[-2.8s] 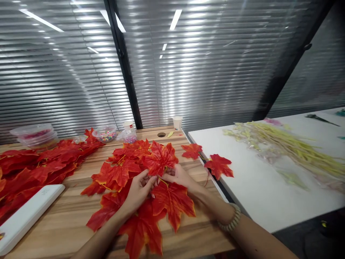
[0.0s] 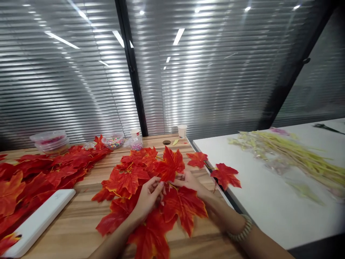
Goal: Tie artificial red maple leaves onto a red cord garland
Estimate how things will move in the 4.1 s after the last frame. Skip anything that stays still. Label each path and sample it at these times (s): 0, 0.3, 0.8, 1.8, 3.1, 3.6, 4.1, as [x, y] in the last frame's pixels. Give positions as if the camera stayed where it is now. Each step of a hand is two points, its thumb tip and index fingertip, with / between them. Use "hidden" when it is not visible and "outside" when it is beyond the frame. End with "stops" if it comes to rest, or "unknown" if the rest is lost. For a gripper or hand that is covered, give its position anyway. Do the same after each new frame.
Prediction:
red maple leaf garland: [142, 203] [141, 204] [142, 203] [148, 200] [146, 196] [146, 196] [150, 200]
red maple leaf sprig: [169, 168] [167, 169] [168, 171] [139, 160] [100, 150] [113, 152] [130, 182]
left hand: [165, 182]/[165, 185] [165, 183]/[164, 185] [168, 189]/[167, 192] [148, 174]/[146, 182] [111, 164]/[112, 162] [130, 168]/[127, 170] [128, 170]/[126, 166]
right hand: [172, 183]/[166, 179] [169, 185]/[163, 181] [166, 187]/[165, 188] [169, 182]/[169, 185] [170, 182]/[167, 180] [174, 175]/[168, 176] [173, 180]/[166, 180]

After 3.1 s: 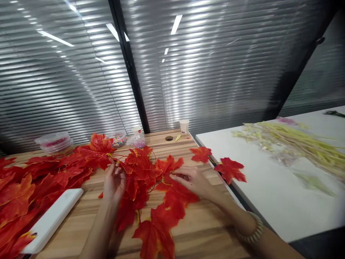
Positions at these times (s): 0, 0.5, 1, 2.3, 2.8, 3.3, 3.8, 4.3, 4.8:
red maple leaf sprig: [102, 150] [115, 152] [135, 180] [136, 189] [136, 189] hidden hidden hidden hidden
orange-red maple leaf sprig: [18, 198] [18, 198] [18, 198] [13, 205] outside [160, 176] [175, 166] [170, 166] [168, 175]
left hand: [115, 163]/[115, 162] [134, 166]/[131, 169] [132, 169]/[130, 164] [2, 203]/outside [14, 133]/[36, 137] [159, 158]/[160, 153] [170, 172]/[169, 161] [172, 173]/[171, 162] [170, 172]/[169, 167]
right hand: [174, 179]/[171, 176] [178, 172]/[172, 173] [177, 177]/[170, 177] [174, 181]/[169, 179] [174, 179]/[167, 178] [176, 170]/[174, 176] [177, 174]/[171, 175] [178, 177]/[176, 184] [176, 180]/[169, 179]

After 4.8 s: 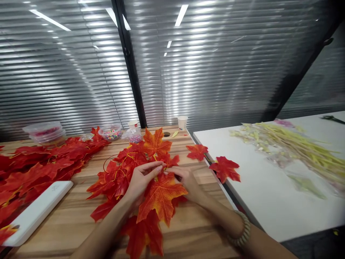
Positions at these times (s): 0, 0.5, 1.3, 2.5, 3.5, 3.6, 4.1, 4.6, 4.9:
orange-red maple leaf sprig: [160, 173] [158, 173] [161, 166] [167, 165] stops
left hand: [163, 169]/[162, 164] [162, 169]/[160, 156] [164, 172]/[165, 159] [167, 173]/[168, 163] [167, 174]/[169, 166] stops
right hand: [169, 178]/[162, 177] [169, 179]/[164, 181] [167, 175]/[163, 180] [167, 175]/[164, 183] stops

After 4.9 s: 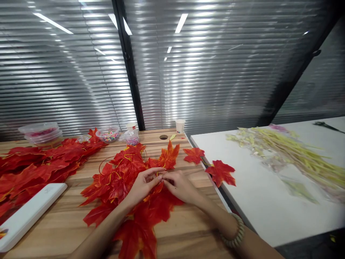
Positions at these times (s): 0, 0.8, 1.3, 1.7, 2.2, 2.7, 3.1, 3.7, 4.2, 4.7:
right hand: [165, 181]/[162, 187] [165, 181]/[161, 188] [165, 182]/[161, 188] [165, 183]/[162, 190] stops

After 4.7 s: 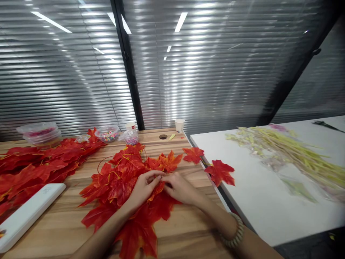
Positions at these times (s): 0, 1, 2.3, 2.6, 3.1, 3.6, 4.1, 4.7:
left hand: [163, 177]/[166, 176] [162, 180]/[168, 176] [161, 179]/[168, 176] [161, 180]/[168, 176] [161, 180]/[169, 178] [161, 181]/[169, 178] [161, 181]/[170, 178] [161, 183]/[171, 180]
right hand: [164, 186]/[161, 191] [167, 188]/[164, 194] [169, 189]/[164, 194] stops

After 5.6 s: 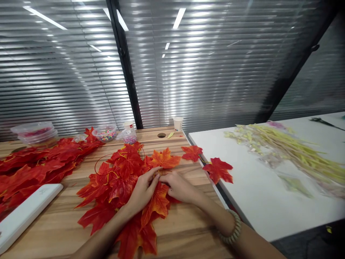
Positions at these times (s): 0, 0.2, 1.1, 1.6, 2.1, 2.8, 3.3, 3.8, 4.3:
left hand: [159, 177]/[163, 169] [159, 174]/[159, 163] [158, 174]/[160, 174] [159, 174]/[160, 179] [159, 175]/[160, 180] [159, 175]/[162, 179] [159, 175]/[162, 181] stops
right hand: [169, 187]/[159, 189] [166, 185]/[159, 188] [160, 177]/[160, 180] [161, 175]/[161, 180] [162, 175]/[162, 180] [162, 176]/[162, 180] stops

